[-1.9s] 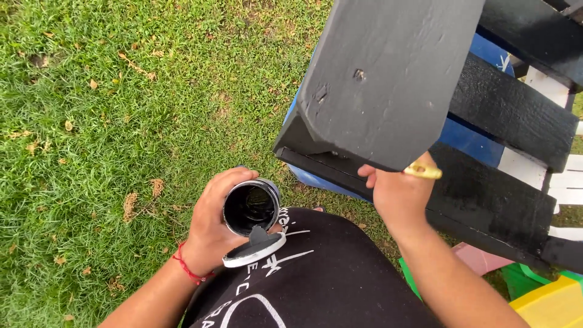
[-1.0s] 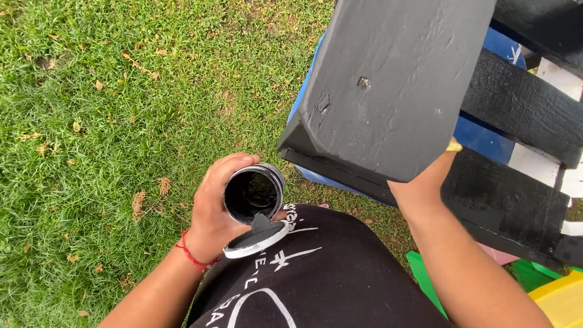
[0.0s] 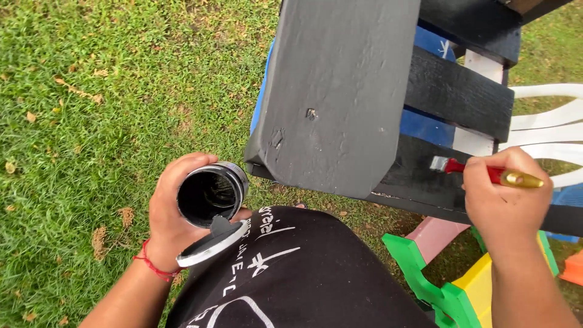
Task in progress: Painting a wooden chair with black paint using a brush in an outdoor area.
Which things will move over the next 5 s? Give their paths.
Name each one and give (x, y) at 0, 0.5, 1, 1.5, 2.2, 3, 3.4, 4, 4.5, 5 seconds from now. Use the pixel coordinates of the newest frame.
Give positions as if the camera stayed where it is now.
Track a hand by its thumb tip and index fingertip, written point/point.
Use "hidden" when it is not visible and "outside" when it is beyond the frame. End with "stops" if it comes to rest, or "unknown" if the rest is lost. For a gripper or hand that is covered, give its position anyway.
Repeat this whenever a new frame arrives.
open can of black paint with attached lid: (212, 194) (208, 179) (177, 144) (180, 179) (246, 264) (165, 229) (182, 222) (179, 237) (181, 250) (191, 243)
paintbrush with red and gold handle: (481, 171) (399, 168) (486, 217) (428, 192) (377, 191) (343, 182) (337, 171) (350, 176) (331, 176) (384, 195)
left hand: (248, 217)/(204, 163) (238, 200)/(211, 144) (201, 187)/(188, 110) (208, 214)/(187, 143) (276, 278)/(243, 231) (196, 256)/(170, 194) (206, 252)/(190, 191) (208, 260)/(181, 204) (213, 270)/(184, 217) (219, 265)/(199, 211)
right hand: (481, 165)/(473, 174) (382, 157)/(382, 171) (484, 211)/(482, 212) (426, 182)/(423, 198) (374, 186)/(376, 202) (343, 173)/(337, 191) (332, 169)/(330, 175) (351, 169)/(345, 187) (327, 169)/(322, 186) (382, 191)/(379, 207)

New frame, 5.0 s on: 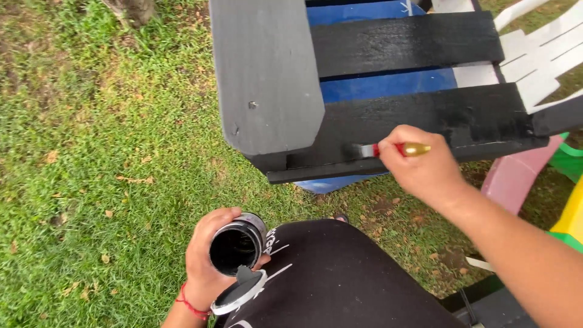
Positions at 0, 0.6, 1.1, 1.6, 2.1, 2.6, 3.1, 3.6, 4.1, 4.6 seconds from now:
open can of black paint with attached lid: (238, 245) (236, 244) (236, 237) (246, 239) (256, 242) (261, 237) (255, 229) (279, 203) stops
paintbrush with red and gold handle: (386, 150) (406, 145) (396, 149) (422, 127) (484, 129) (475, 131) (510, 123) (465, 152) (470, 140) (467, 125)
left hand: (267, 259)/(234, 217) (266, 260)/(234, 214) (263, 254)/(236, 207) (271, 260)/(248, 211) (282, 262)/(258, 212) (286, 259)/(263, 207) (283, 248)/(257, 199) (301, 228)/(285, 177) stops
right hand: (384, 149)/(386, 163) (405, 140)/(401, 155) (391, 153)/(382, 153) (414, 118)/(412, 125) (473, 130)/(467, 130) (464, 131)/(461, 144) (499, 137)/(492, 130) (464, 159)/(453, 156) (463, 129)/(479, 152) (456, 120)/(463, 138)

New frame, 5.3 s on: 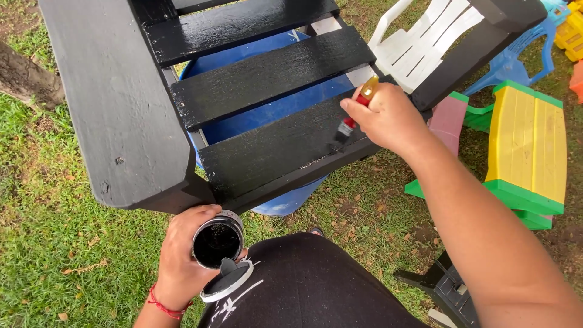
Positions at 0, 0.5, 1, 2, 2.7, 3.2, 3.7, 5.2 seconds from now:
open can of black paint with attached lid: (218, 241) (215, 244) (215, 244) (210, 266) (230, 256) (230, 258) (219, 240) (223, 256)
paintbrush with red and gold handle: (354, 115) (363, 114) (337, 120) (245, 171) (403, 111) (376, 117) (405, 111) (399, 88)
left hand: (245, 256)/(216, 215) (243, 257)/(213, 216) (244, 259)/(213, 217) (240, 279)/(205, 239) (256, 272)/(228, 228) (254, 277)/(229, 228) (242, 260)/(220, 212) (247, 274)/(221, 227)
right hand: (344, 101)/(368, 121) (354, 104)/(358, 129) (330, 112)/(334, 130) (242, 166)/(245, 181) (406, 110)/(402, 119) (373, 110)/(372, 120) (403, 104)/(403, 114) (395, 79)/(395, 83)

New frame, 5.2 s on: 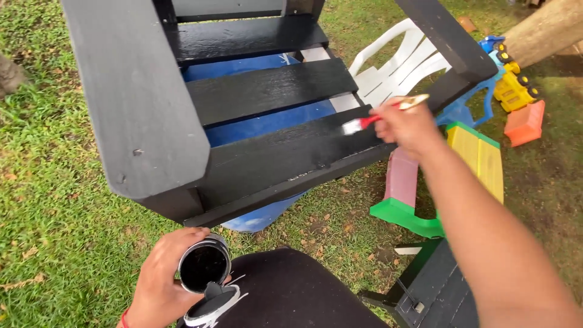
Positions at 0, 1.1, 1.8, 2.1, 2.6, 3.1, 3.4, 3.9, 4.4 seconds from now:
open can of black paint with attached lid: (205, 264) (188, 253) (189, 254) (190, 262) (166, 282) (164, 282) (171, 279) (181, 278) (184, 271)
paintbrush with red and gold handle: (378, 117) (353, 145) (407, 134) (325, 154) (257, 167) (247, 144) (341, 122) (260, 119) (304, 111)
left hand: (228, 284)/(205, 235) (212, 272)/(188, 224) (214, 273)/(191, 226) (210, 270)/(186, 233) (196, 299)/(158, 253) (194, 290)/(156, 252) (200, 288)/(162, 250) (208, 297)/(175, 250) (207, 284)/(178, 245)
right hand: (376, 108)/(375, 112) (351, 139)/(350, 147) (405, 132)/(403, 137) (329, 148)/(327, 158) (257, 161)/(256, 177) (239, 146)/(240, 160) (346, 107)/(353, 124) (261, 111)/(268, 127) (308, 104)/(313, 114)

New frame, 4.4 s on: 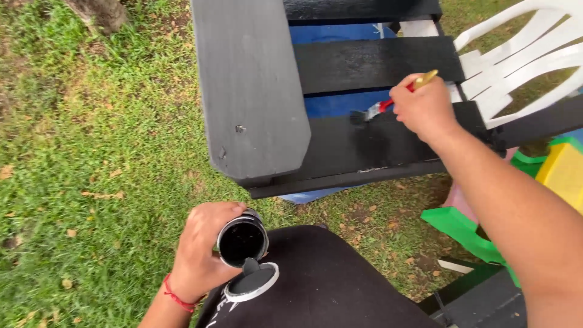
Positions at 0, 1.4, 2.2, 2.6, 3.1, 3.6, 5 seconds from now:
open can of black paint with attached lid: (242, 240) (256, 238) (247, 245) (257, 242) (252, 250) (250, 252) (274, 233)
paintbrush with red and gold handle: (394, 98) (362, 95) (442, 79) (367, 114) (377, 91) (366, 92) (505, 150)
left hand: (261, 257)/(242, 213) (273, 265)/(254, 210) (269, 265)/(246, 216) (277, 262)/(259, 212) (274, 271)/(252, 222) (273, 270)/(249, 224) (289, 258)/(282, 204)
right hand: (401, 91)/(405, 104) (363, 80)/(358, 91) (452, 65)/(440, 70) (375, 107)/(369, 110) (379, 94)/(370, 95) (367, 98)/(356, 98) (509, 154)/(505, 161)

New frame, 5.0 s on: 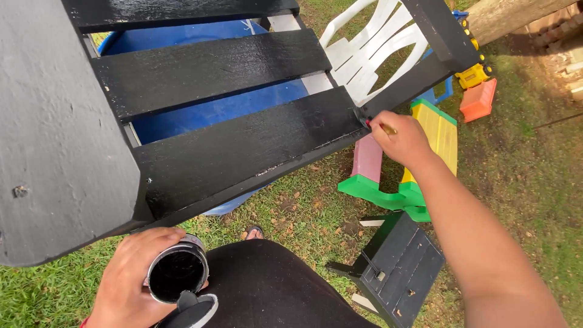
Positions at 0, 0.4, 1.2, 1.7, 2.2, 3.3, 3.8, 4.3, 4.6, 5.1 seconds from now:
open can of black paint with attached lid: (178, 272) (182, 268) (171, 268) (172, 272) (182, 264) (136, 316) (185, 309) (206, 310) (203, 305) (176, 283)
paintbrush with red and gold handle: (373, 125) (381, 98) (351, 66) (339, 121) (366, 127) (319, 198) (303, 321) outside (274, 321) (311, 227)
left hand: (205, 291)/(179, 237) (203, 288)/(184, 234) (194, 283)/(166, 238) (200, 288)/(171, 239) (205, 285)/(185, 231) (174, 325)/(130, 282) (200, 301)/(177, 278) (216, 306)/(201, 277) (216, 306)/(196, 272) (203, 301)/(167, 255)
right hand: (377, 127)/(376, 134) (385, 101)/(379, 102) (352, 54)/(353, 70) (340, 108)/(335, 118) (365, 117)/(374, 130) (325, 207)/(326, 194) outside outside outside/(253, 322) (339, 224)/(329, 224)

